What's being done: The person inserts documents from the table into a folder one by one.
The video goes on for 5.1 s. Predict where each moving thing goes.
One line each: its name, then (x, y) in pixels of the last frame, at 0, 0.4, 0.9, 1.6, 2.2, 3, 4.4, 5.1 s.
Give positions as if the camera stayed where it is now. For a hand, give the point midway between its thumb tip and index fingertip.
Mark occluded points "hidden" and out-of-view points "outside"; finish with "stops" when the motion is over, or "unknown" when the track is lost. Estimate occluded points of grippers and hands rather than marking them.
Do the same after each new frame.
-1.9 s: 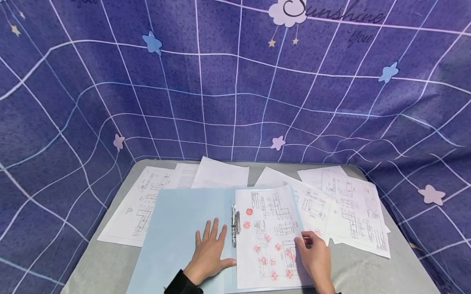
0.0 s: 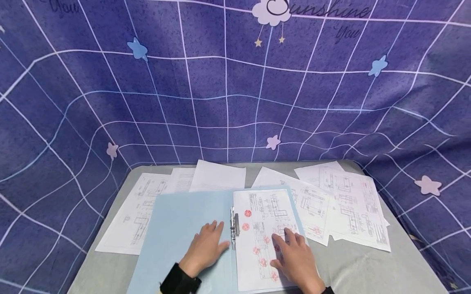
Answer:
metal folder clip lever: (232, 221) (232, 221) (232, 218) (234, 228) (233, 236) stops
left hand: (222, 232) (226, 208) (230, 211) (230, 225) (230, 241) (232, 251) stops

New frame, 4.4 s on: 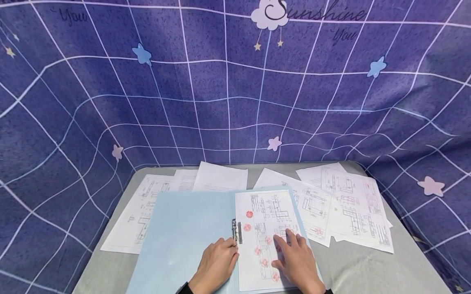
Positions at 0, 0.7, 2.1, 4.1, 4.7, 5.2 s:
metal folder clip lever: (235, 240) (236, 240) (237, 241) (235, 236) (235, 224) (236, 221)
left hand: (234, 252) (235, 253) (235, 257) (228, 241) (231, 225) (233, 221)

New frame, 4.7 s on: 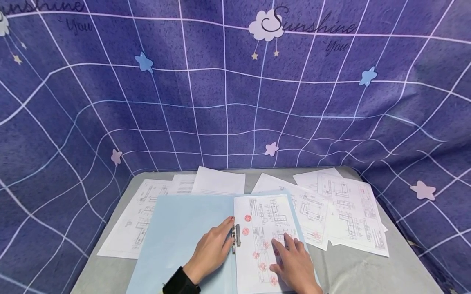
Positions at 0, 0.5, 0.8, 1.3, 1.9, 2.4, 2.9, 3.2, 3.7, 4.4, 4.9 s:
left hand: (229, 229) (231, 224) (231, 226) (224, 243) unknown
right hand: (266, 254) (266, 254) (266, 254) (266, 254) (266, 254) (268, 251) (322, 219) (350, 220) (364, 227) (369, 229) (377, 232)

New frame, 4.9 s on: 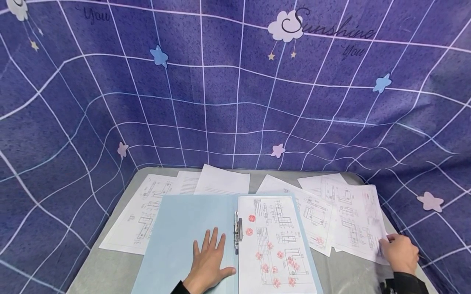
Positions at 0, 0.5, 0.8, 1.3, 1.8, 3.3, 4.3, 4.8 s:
technical drawing sheet: (355, 217) (371, 208) (387, 204) (368, 206) (324, 219) (274, 240) stops
right hand: (382, 240) (414, 230) (434, 227) (418, 229) (361, 234) (302, 252) (297, 257) (298, 258)

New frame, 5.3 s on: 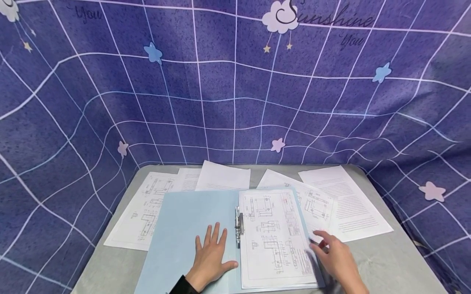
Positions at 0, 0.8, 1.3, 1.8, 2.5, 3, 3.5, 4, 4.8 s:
drawing sheet with a red corner stamp: (307, 202) (307, 202) (307, 202) (307, 202) (304, 202) (304, 201) (303, 203) (307, 202) (337, 192)
right hand: (308, 239) (325, 196) (317, 187) (314, 186) (307, 194) (306, 194) (311, 193) (318, 190) (367, 181)

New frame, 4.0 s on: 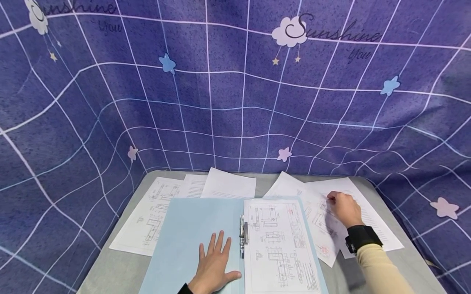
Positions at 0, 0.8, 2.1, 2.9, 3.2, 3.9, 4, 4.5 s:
drawing sheet with a red corner stamp: (313, 212) (344, 203) (313, 221) (283, 235) (282, 237) (279, 239) (280, 240) (278, 244)
right hand: (324, 200) (375, 193) (349, 222) (316, 238) (314, 240) (310, 245) (310, 245) (307, 248)

